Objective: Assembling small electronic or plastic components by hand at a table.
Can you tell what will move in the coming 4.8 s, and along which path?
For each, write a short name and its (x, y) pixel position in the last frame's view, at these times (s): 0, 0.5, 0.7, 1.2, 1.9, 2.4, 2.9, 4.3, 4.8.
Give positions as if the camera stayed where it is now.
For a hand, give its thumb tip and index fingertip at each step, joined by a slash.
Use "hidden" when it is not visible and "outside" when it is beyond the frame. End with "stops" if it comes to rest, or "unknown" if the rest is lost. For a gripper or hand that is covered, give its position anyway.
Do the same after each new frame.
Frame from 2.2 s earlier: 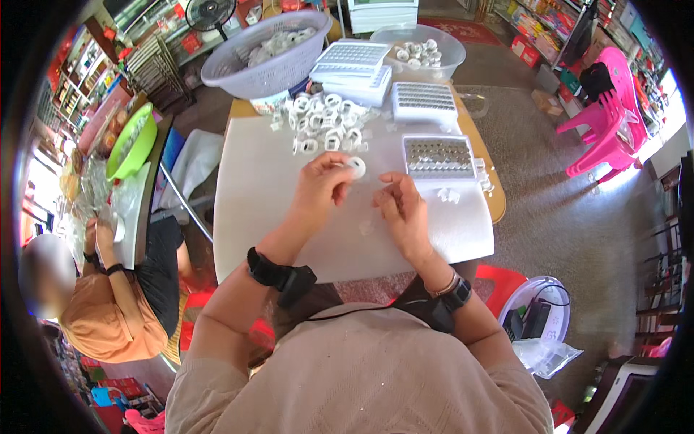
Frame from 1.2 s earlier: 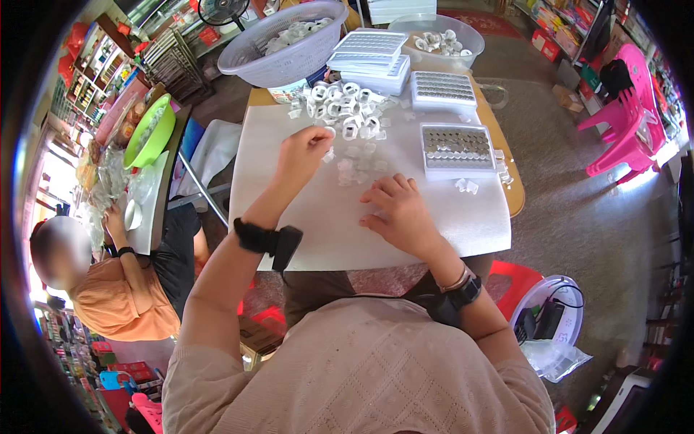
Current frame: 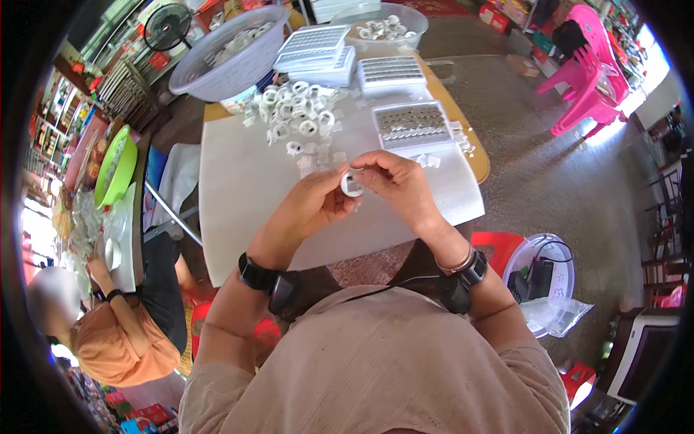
white round plastic housing: (352, 184) (348, 152) (349, 156) (355, 158) (356, 161) (358, 163) (358, 167) (358, 163) (360, 170)
left hand: (342, 166)/(357, 182) (335, 150)/(350, 144) (337, 152)/(353, 148) (342, 156)/(356, 150) (344, 157)/(360, 151) (346, 158)/(362, 152) (348, 162)/(363, 158) (349, 159)/(367, 155) (353, 165)/(370, 160)
right hand: (360, 173)/(355, 165) (425, 122)/(424, 122) (420, 124)/(420, 122) (374, 151)/(372, 147) (368, 163)/(368, 156) (371, 166)/(369, 158) (370, 169)/(370, 162) (371, 158)/(374, 156) (369, 168)/(373, 165)

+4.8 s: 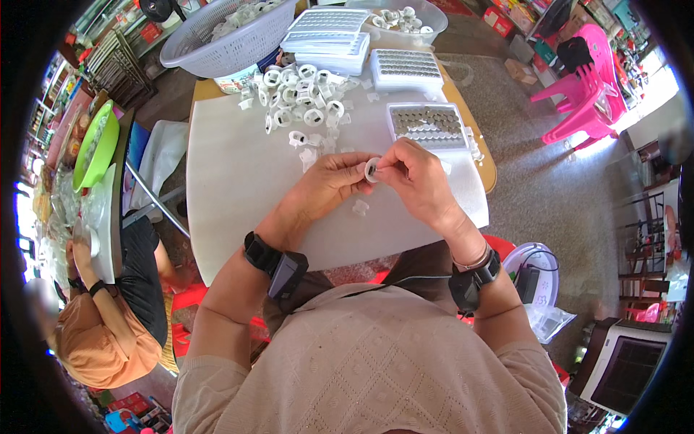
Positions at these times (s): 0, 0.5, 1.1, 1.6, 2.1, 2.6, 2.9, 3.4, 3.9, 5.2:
white round plastic housing: (372, 169) (374, 176) (371, 169) (371, 169) (372, 170) (370, 169) (370, 173) (359, 146) (356, 143) (368, 155)
small translucent plastic cover: (360, 207) (360, 207) (360, 207) (360, 207) (360, 207) (360, 207) (360, 207) (360, 207) (376, 194) (378, 162)
left hand: (365, 164)/(382, 160) (368, 169)/(383, 167) (362, 162)/(378, 162) (360, 163)/(375, 161) (361, 164)/(373, 160) (362, 161)/(376, 158) (358, 158)/(378, 161) (344, 146)/(361, 139) (340, 142)/(357, 137) (353, 151)/(370, 145)
right hand: (382, 169)/(388, 166) (381, 177)/(384, 164) (381, 171)/(382, 161) (384, 169)/(382, 158) (378, 175)/(380, 162) (374, 180)/(379, 169) (386, 166)/(389, 153) (381, 168)/(381, 163) (386, 197)/(385, 192) (395, 168)/(395, 160)

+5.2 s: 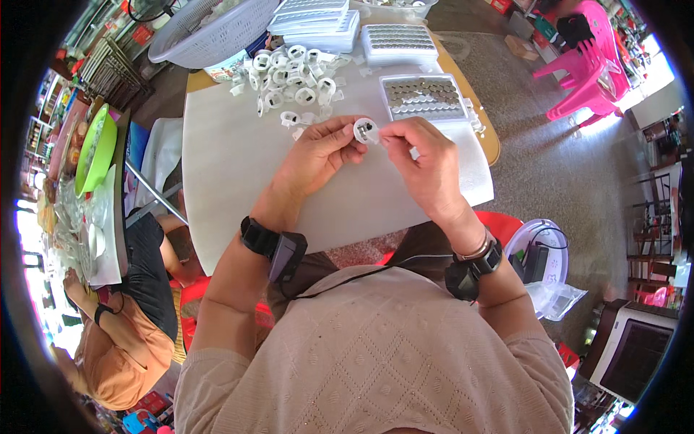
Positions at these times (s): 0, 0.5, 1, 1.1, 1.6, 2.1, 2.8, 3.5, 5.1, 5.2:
white round plastic housing: (288, 118) (288, 118) (288, 118) (288, 118) (288, 118) (288, 118) (294, 119) (401, 153) (405, 129) (405, 128)
left hand: (348, 126)/(366, 119) (355, 130)/(373, 124) (365, 140)/(368, 126) (365, 142)/(366, 130) (357, 142)/(359, 136) outside (289, 127)/(285, 114) (373, 161)/(383, 136) (390, 134)/(405, 127) (390, 132)/(405, 126)
right hand: (392, 141)/(391, 132) (382, 136)/(385, 126) (380, 141)/(383, 131) (378, 142)/(382, 132) (380, 150)/(381, 138) (408, 162)/(407, 153) (410, 159)/(408, 153) (398, 150)/(397, 147) (432, 117)/(431, 114) (418, 132)/(419, 124)

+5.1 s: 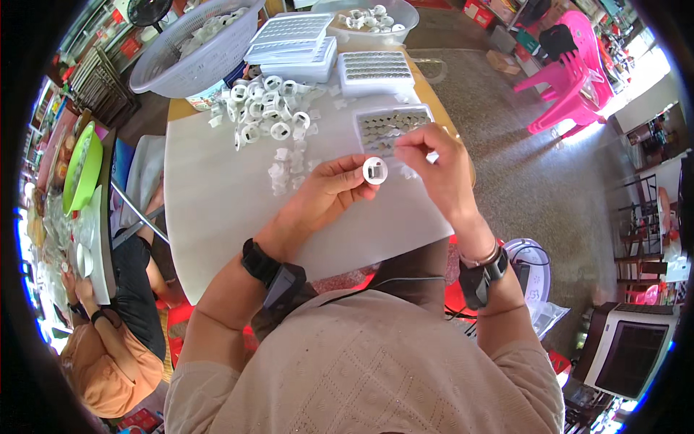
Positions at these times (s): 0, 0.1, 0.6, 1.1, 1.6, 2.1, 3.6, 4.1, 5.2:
white round plastic housing: (374, 170) (375, 170) (383, 191) (377, 174) (371, 168) (371, 168) (377, 183) (376, 175) (377, 202)
left hand: (363, 171)/(378, 162) (363, 169)/(378, 161) (374, 186)/(387, 177) (363, 172)/(378, 164) (358, 167)/(375, 159) (358, 166)/(375, 159) (363, 176)/(377, 173) (361, 170)/(372, 164) (378, 179)/(387, 180)
right hand: (405, 152)/(404, 149) (390, 169)/(391, 161) (384, 191)/(390, 184) (401, 140)/(399, 135) (385, 168)/(387, 163) (382, 172)/(386, 167) (381, 180)/(380, 170) (381, 182)/(379, 164) (392, 184)/(386, 171)

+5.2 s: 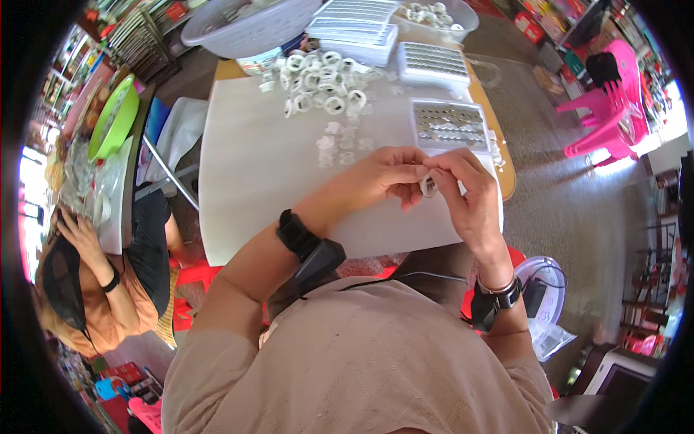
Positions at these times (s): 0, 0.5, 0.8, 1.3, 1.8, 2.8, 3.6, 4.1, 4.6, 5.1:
white round plastic housing: (428, 184) (422, 171) (380, 151) (341, 144) (340, 144) (351, 152) (349, 150) (354, 162) stops
small translucent plastic cover: hidden hidden hidden hidden (373, 176) (385, 182) (366, 184) (355, 166) stops
left hand: (425, 166)/(432, 170) (412, 166)/(426, 159) (367, 157)/(382, 143) (328, 148)/(342, 139) (327, 149)/(342, 142) (337, 155)/(353, 143) (335, 154)/(351, 140) (342, 165)/(360, 153) (344, 165)/(359, 151) (352, 171)/(357, 157)
right hand: (439, 172)/(436, 159) (437, 165)/(431, 164) (401, 151)/(395, 152) (380, 142)/(380, 140) (396, 179)/(392, 173) (398, 190)/(394, 186) (378, 191)/(378, 185) (371, 173)/(367, 166) (368, 168)/(370, 159) (364, 171)/(372, 168)

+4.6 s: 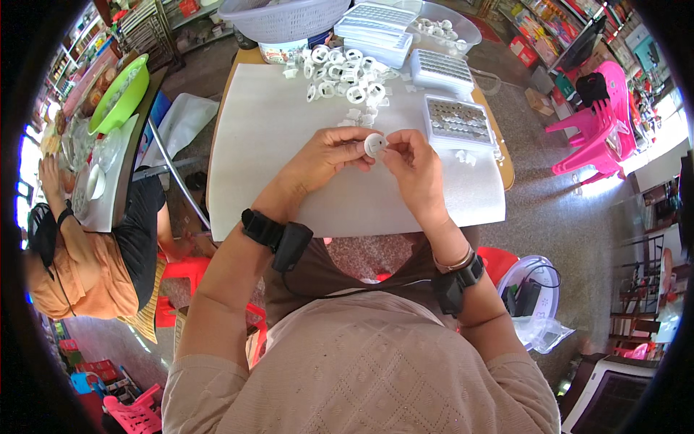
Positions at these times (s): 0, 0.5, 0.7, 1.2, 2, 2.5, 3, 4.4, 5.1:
empty white battery tray: (377, 20) (377, 20) (377, 20) (377, 20) (402, 13) (365, 108) (382, 94) (381, 15) (385, 14)
left hand: (368, 144)/(380, 136) (371, 155)/(376, 143) (370, 159)/(373, 150) (366, 147)/(369, 139) (407, 33)/(409, 34) (333, 90)/(322, 82) (364, 93)/(355, 96) (401, 35)/(401, 18) (367, 111)/(360, 106)
right hand: (390, 149)/(392, 141) (383, 155)/(390, 153) (383, 158)/(390, 153) (388, 158)/(390, 147) (433, 175)/(435, 169) (428, 173)/(429, 167) stops

